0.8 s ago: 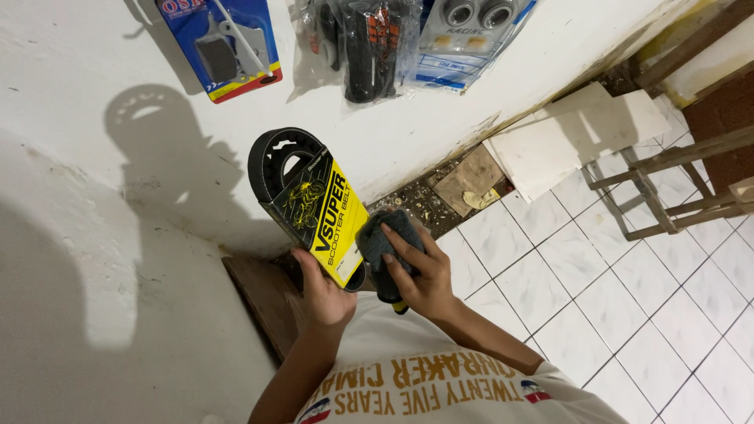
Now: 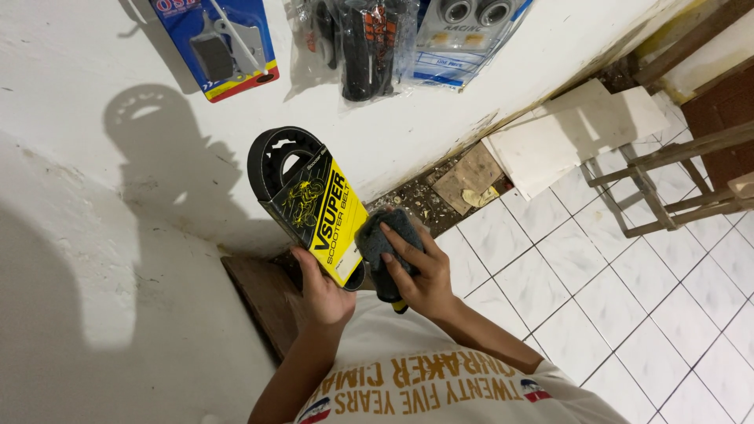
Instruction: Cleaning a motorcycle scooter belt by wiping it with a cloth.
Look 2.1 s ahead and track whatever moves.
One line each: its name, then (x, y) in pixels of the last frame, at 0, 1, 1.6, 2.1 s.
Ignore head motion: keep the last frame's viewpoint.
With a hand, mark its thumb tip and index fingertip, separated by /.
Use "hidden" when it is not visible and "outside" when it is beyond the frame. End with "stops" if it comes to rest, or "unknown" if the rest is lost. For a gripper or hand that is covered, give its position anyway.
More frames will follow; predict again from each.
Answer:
dark gray cleaning cloth: (388, 250) (388, 250) (383, 257) (358, 283)
right hand: (387, 255)/(384, 226) (387, 255)/(384, 226) (383, 265)/(381, 234) (369, 291)/(359, 271)

